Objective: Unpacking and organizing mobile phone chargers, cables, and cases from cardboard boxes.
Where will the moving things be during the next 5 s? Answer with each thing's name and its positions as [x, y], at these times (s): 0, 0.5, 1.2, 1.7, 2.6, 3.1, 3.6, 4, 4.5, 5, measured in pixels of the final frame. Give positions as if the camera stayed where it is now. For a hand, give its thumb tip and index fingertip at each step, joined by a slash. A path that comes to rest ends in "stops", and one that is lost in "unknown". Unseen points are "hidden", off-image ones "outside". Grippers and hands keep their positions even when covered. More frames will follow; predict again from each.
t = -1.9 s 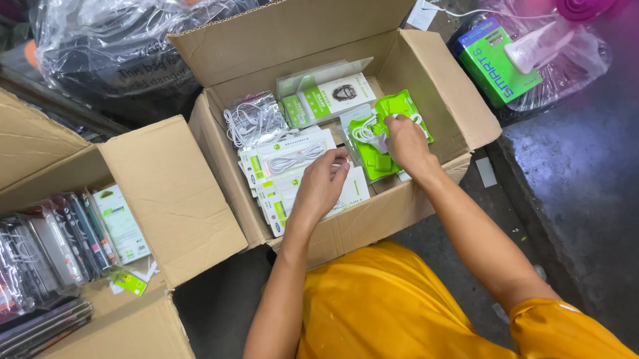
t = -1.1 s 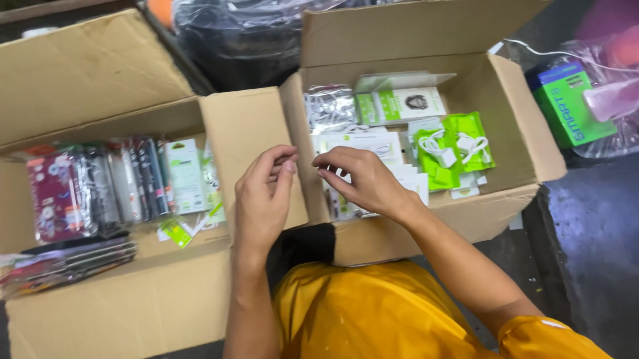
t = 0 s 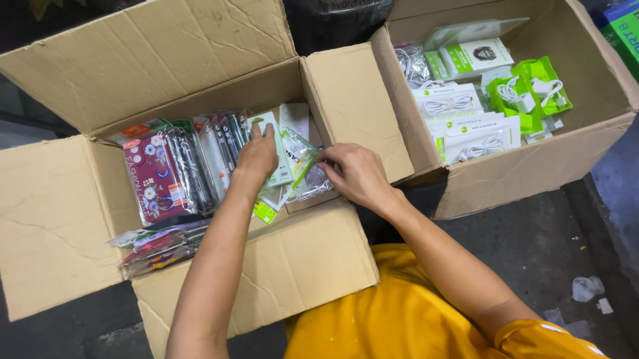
white and green charger box: [272, 152] [279, 157] [293, 150] [390, 100] [420, 103] [393, 119] [403, 104] [427, 94] [441, 104] [444, 123]
left hand: [271, 155]/[267, 125] [282, 162]/[270, 115] [292, 137]/[283, 126] [398, 71]/[376, 69] [347, 143]/[313, 124] [342, 143]/[314, 126] [353, 108]/[343, 86] [429, 95]/[425, 69] [454, 99]/[459, 52] [468, 123]/[460, 83]
right hand: [322, 165]/[323, 161] [322, 163]/[323, 158] [322, 163]/[322, 158] [365, 147]/[418, 64] [409, 131]/[429, 63] [388, 145]/[390, 84] [393, 138]/[407, 67] [402, 128]/[423, 59] [416, 130]/[430, 66] [425, 140]/[430, 85]

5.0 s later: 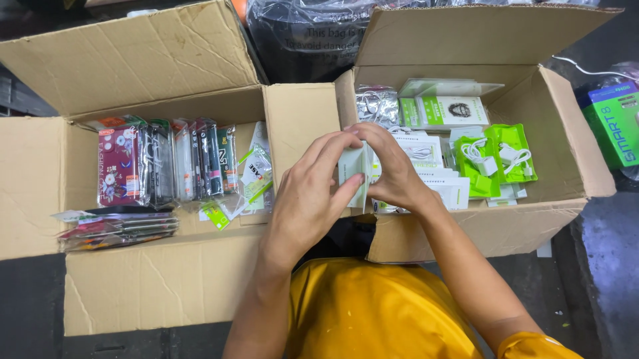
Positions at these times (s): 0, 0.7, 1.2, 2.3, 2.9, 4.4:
white and green charger box: [356, 172] [352, 180] [353, 182] [351, 182] [371, 182] [406, 203]
left hand: [361, 178]/[356, 139] [357, 191]/[352, 154] [356, 192]/[349, 159] [354, 193]/[349, 165] [372, 201]/[368, 152] [376, 205]/[376, 177]
right hand: [355, 182]/[353, 133] [354, 187]/[353, 142] [355, 185]/[351, 145] [347, 187]/[348, 147] [354, 180]/[359, 141] [428, 235]/[380, 209]

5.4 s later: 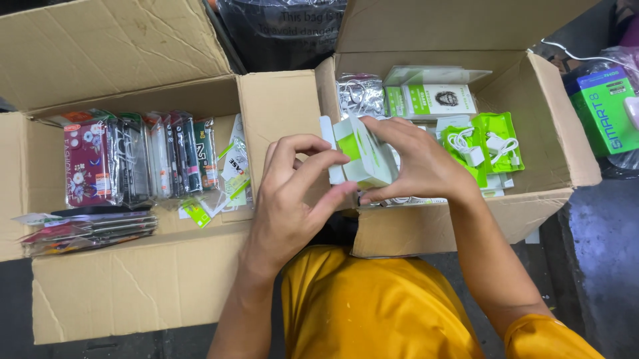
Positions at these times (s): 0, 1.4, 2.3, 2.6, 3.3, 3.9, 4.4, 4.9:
white and green charger box: [362, 153] [362, 143] [352, 160] [355, 161] [355, 153] [359, 155] [364, 158] [355, 147]
green plastic insert tray: [349, 148] [361, 151] [348, 162] [349, 163] [354, 159] [349, 156] [364, 165] [366, 163]
left hand: [352, 187]/[343, 160] [326, 185]/[341, 170] [339, 172]/[335, 141] [340, 156]/[332, 143] [341, 178]/[336, 161] [339, 180]/[336, 158] [352, 181]/[344, 177] [367, 204]/[339, 180]
right hand: [364, 201]/[361, 120] [348, 162]/[383, 108] [341, 168]/[367, 127] [343, 169]/[361, 130] [343, 161]/[378, 125] [345, 160]/[376, 127] [346, 160]/[380, 126] [355, 149]/[381, 118]

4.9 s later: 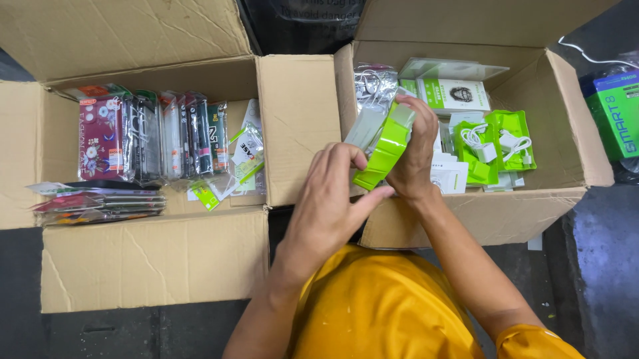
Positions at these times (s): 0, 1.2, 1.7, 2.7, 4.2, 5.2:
white and green charger box: [373, 135] [406, 103] [434, 108] [422, 110] [417, 121] [410, 116]
green plastic insert tray: [385, 150] [358, 137] [354, 147] [335, 145] [361, 134] [352, 139]
white charger plug: hidden hidden hidden [367, 135] [389, 137] [382, 138]
white coiled USB cable: hidden [362, 142] [338, 153] [295, 152] [326, 118] [317, 129]
left hand: [387, 189]/[360, 163] [357, 170]/[334, 157] [343, 170]/[329, 137] [305, 161]/[305, 140] [355, 144]/[349, 130] [382, 156]/[373, 125]
right hand: [372, 138]/[403, 105] [413, 111]/[389, 103] [440, 113]/[430, 101] [421, 130]/[412, 119] [401, 151]/[396, 128] [399, 151]/[399, 126]

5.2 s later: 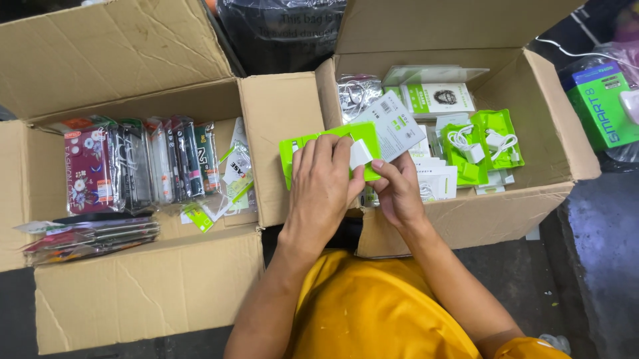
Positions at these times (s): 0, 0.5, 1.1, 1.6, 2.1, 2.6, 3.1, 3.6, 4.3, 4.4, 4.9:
white and green charger box: [387, 128] [384, 130] [391, 126] [380, 124] [366, 118] [357, 120] [371, 129] [399, 132] stops
green plastic insert tray: [332, 155] [330, 157] [352, 158] [326, 161] [309, 165] [324, 169] [355, 159] [362, 156] [369, 159] [369, 158] [360, 155]
white charger plug: [359, 154] [355, 157] [335, 142] [245, 193] [254, 211] [259, 202] [270, 178] [322, 182] [314, 172] [311, 172] [320, 175]
white coiled USB cable: [296, 148] hidden hidden [291, 165] [280, 184] [290, 175] [323, 145] [334, 132] [337, 139] [335, 139] [332, 134]
left hand: [360, 171]/[349, 141] [357, 174]/[346, 145] [328, 156]/[323, 116] [244, 169]/[251, 165] [283, 203]/[277, 188] [287, 191]/[280, 167] [292, 162]/[271, 136] [336, 166]/[321, 144] [339, 163]/[325, 153] [336, 163]/[323, 155] [333, 161]/[320, 148]
right hand: [379, 163]/[378, 137] [375, 168]/[377, 136] [385, 162]/[381, 134] [375, 158]/[368, 133] [359, 147]/[353, 129] [379, 136]/[357, 130] [375, 160]/[371, 139] [384, 165]/[389, 145] [387, 166]/[391, 148] [386, 166]/[392, 147] [381, 166]/[393, 144]

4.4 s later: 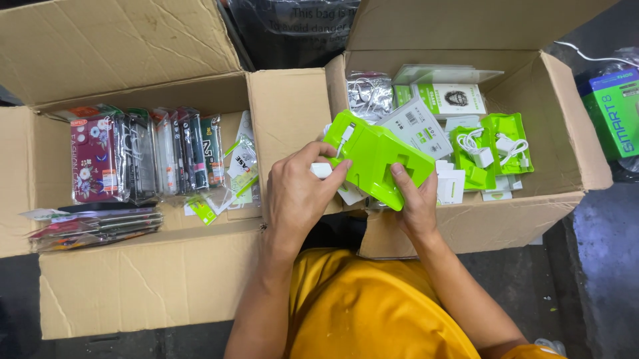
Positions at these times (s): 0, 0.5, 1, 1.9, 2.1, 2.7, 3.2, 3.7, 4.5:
white and green charger box: [411, 135] [413, 134] [410, 134] [401, 136] [398, 136] [399, 137] [406, 131] [396, 129] [377, 185]
green plastic insert tray: [379, 159] [371, 155] [376, 158] [370, 160] [367, 161] [366, 164] [374, 156] [373, 154] [391, 140]
white charger plug: [321, 171] [330, 175] [325, 174] [309, 173] [311, 176] [320, 171] [311, 179] [296, 170] [299, 175]
white coiled USB cable: [345, 138] [343, 132] [345, 134] [336, 141] [332, 143] [330, 149] [335, 159] [340, 155] [326, 195]
left hand: [347, 163]/[333, 154] [344, 160]/[330, 147] [347, 165]/[334, 146] [334, 164]/[324, 154] [334, 165]/[327, 159] [339, 158]/[328, 140] [335, 170]/[327, 154] [314, 175]/[318, 139] [328, 172]/[327, 165]
right hand: [397, 167]/[403, 148] [391, 167]/[405, 145] [393, 167]/[403, 146] [388, 169]/[395, 150] [385, 171]/[395, 152] [383, 171]/[396, 149] [396, 162]/[402, 144] [399, 156]/[393, 139] [418, 146]/[400, 136]

